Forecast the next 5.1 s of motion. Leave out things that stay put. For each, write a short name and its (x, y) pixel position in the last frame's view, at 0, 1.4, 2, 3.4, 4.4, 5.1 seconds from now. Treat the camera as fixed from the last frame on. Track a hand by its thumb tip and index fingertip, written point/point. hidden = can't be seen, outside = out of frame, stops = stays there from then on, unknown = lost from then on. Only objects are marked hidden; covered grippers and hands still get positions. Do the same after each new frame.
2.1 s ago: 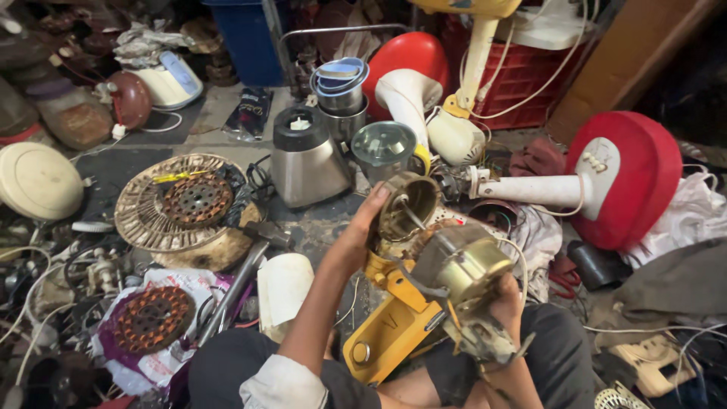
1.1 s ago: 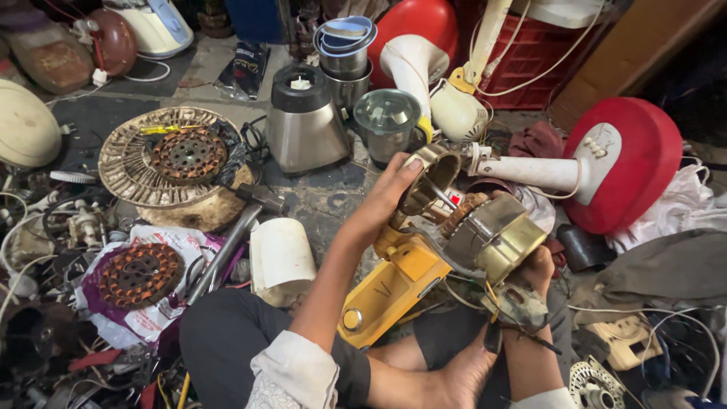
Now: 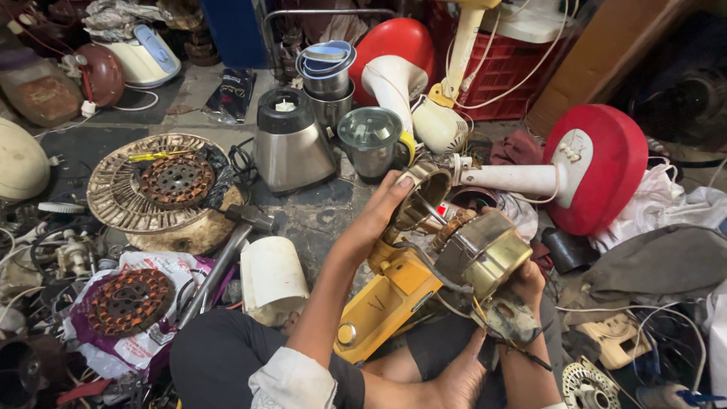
brass-colored fan motor with yellow bracket: (460, 244) (424, 241) (421, 237) (442, 238) (399, 283) (387, 251)
left hand: (406, 179)/(419, 183) (366, 172)/(396, 187) (371, 176)/(399, 185) (414, 216)/(411, 189) (389, 329)/(359, 265) (380, 280)/(382, 192)
right hand: (528, 267)/(489, 214) (452, 274)/(414, 203) (457, 271)/(415, 202) (455, 280)/(485, 211) (440, 328)/(426, 226) (418, 297)/(410, 203)

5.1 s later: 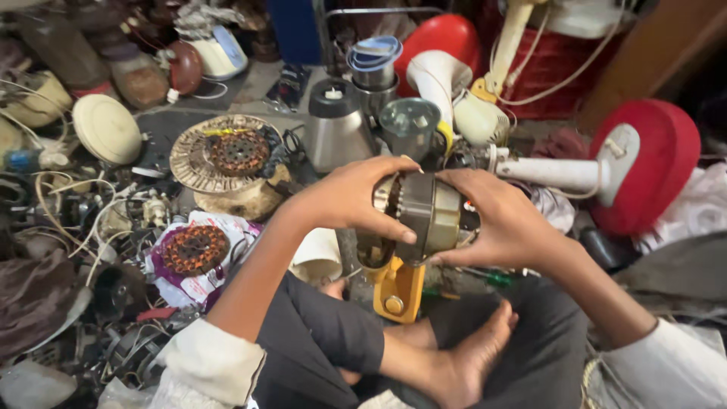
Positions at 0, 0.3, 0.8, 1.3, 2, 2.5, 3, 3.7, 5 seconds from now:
brass-colored fan motor with yellow bracket: (413, 218) (413, 211) (404, 205) (410, 196) (415, 192) (389, 190) (383, 197) (410, 187) (376, 187)
left hand: (404, 242)/(414, 167) (404, 225)/(420, 165) (396, 214)/(415, 160) (406, 195)/(418, 155) (408, 189)/(426, 157) (381, 196)/(399, 153) (377, 201)/(388, 154) (408, 173)/(415, 149) (372, 184)/(386, 148)
right hand: (439, 262)/(438, 176) (442, 239)/(445, 183) (442, 180)/(427, 205) (450, 169)/(425, 183) (470, 211)/(460, 177) (422, 247)/(425, 154) (418, 245)/(419, 157) (452, 221)/(457, 156) (427, 210)/(406, 158)

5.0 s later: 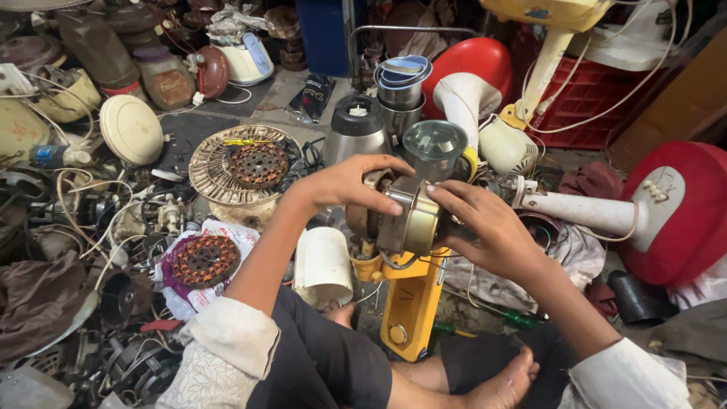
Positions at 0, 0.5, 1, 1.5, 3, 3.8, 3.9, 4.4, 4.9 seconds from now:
brass-colored fan motor with yellow bracket: (398, 216) (401, 211) (408, 220) (415, 216) (426, 219) (430, 224) (432, 225) (436, 219) (430, 221)
left hand: (394, 213)/(411, 175) (398, 205)/(408, 175) (406, 212)/(414, 186) (410, 207)/(418, 184) (433, 209)/(441, 184) (443, 205)/(446, 179) (444, 207)/(447, 180) (441, 205)/(445, 179) (432, 210)/(435, 183)
right hand: (449, 245)/(433, 189) (427, 243)/(438, 167) (427, 253)/(440, 174) (433, 251)/(458, 179) (436, 248)/(467, 184) (426, 256)/(450, 178) (427, 259)/(452, 180) (456, 271)/(467, 170) (455, 267)/(470, 188)

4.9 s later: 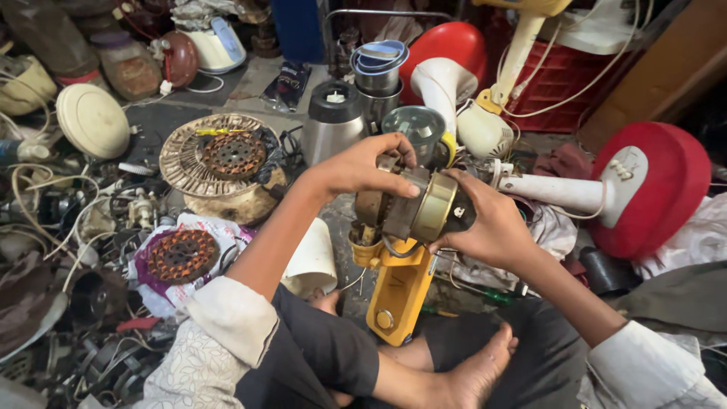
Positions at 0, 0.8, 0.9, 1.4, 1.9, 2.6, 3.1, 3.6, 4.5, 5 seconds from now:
brass-colored fan motor with yellow bracket: (409, 204) (396, 210) (398, 210) (404, 209) (410, 208) (409, 203) (395, 203) (399, 199) (405, 211) (396, 212)
left hand: (410, 194)/(412, 167) (401, 198)/(399, 174) (404, 196)/(403, 172) (411, 195)/(412, 173) (419, 188)/(420, 167) (412, 134)/(418, 166) (399, 134)/(408, 165) (401, 131)/(416, 156) (395, 155)/(408, 164) (393, 230)/(398, 166)
right hand: (435, 249)/(447, 170) (425, 254)/(435, 174) (428, 254)/(436, 176) (429, 259)/(442, 174) (442, 229)/(432, 190) (435, 235)/(432, 183) (418, 243)/(426, 158) (421, 243)/(428, 156) (434, 252)/(428, 164) (424, 258)/(416, 168)

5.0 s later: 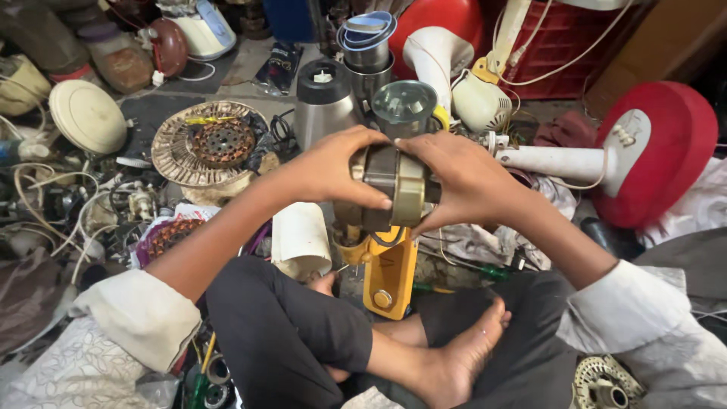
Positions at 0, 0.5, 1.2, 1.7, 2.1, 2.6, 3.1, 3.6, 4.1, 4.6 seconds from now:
brass-colored fan motor with yellow bracket: (384, 191) (371, 224) (402, 255) (423, 249) (435, 249) (440, 244) (442, 245) (445, 241) (437, 229) (428, 258)
left hand: (381, 209)/(386, 143) (369, 262)/(364, 177) (386, 306)/(383, 205) (390, 283)/(406, 203) (405, 274)/(422, 202) (408, 274)/(430, 200) (414, 274)/(436, 204) (411, 271)/(421, 212) (451, 285)/(433, 170) (434, 294)/(409, 212)
right hand: (414, 236)/(401, 144) (398, 273)/(379, 170) (404, 300)/(402, 207) (427, 296)/(434, 207) (434, 292)/(448, 207) (439, 286)/(454, 201) (436, 283)/(451, 201) (436, 275)/(445, 188) (425, 254)/(444, 177) (488, 227)/(469, 196)

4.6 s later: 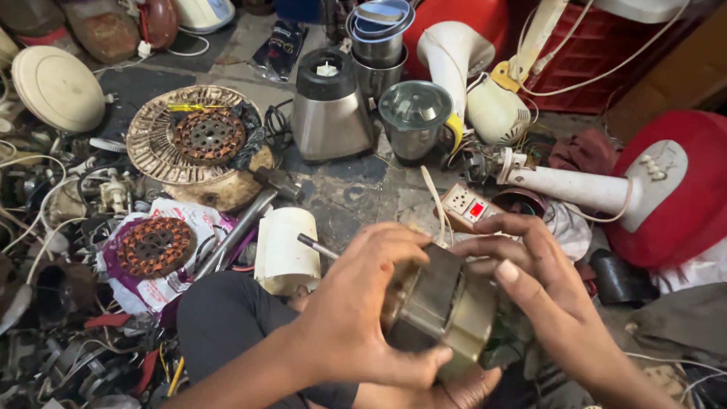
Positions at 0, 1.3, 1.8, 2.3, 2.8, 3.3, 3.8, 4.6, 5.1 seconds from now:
brass-colored fan motor with yellow bracket: (434, 307) (468, 341) (444, 334) (454, 332) (443, 332) (454, 296) (507, 231) (502, 213) (468, 241)
left hand: (438, 355)/(419, 259) (471, 384)/(442, 287) (455, 395)/(416, 291) (470, 385)/(432, 284) (444, 384)/(412, 295) (456, 313)/(432, 215) (532, 252)/(478, 179) (522, 233)/(475, 160) (430, 280)/(395, 187)
right hand: (505, 276)/(485, 230) outside/(529, 309) (484, 368)/(508, 303) (480, 381)/(516, 298) (529, 279)/(447, 246) (546, 272)/(470, 243) (597, 197)/(558, 184) (546, 161)/(498, 173) (500, 302)/(470, 174)

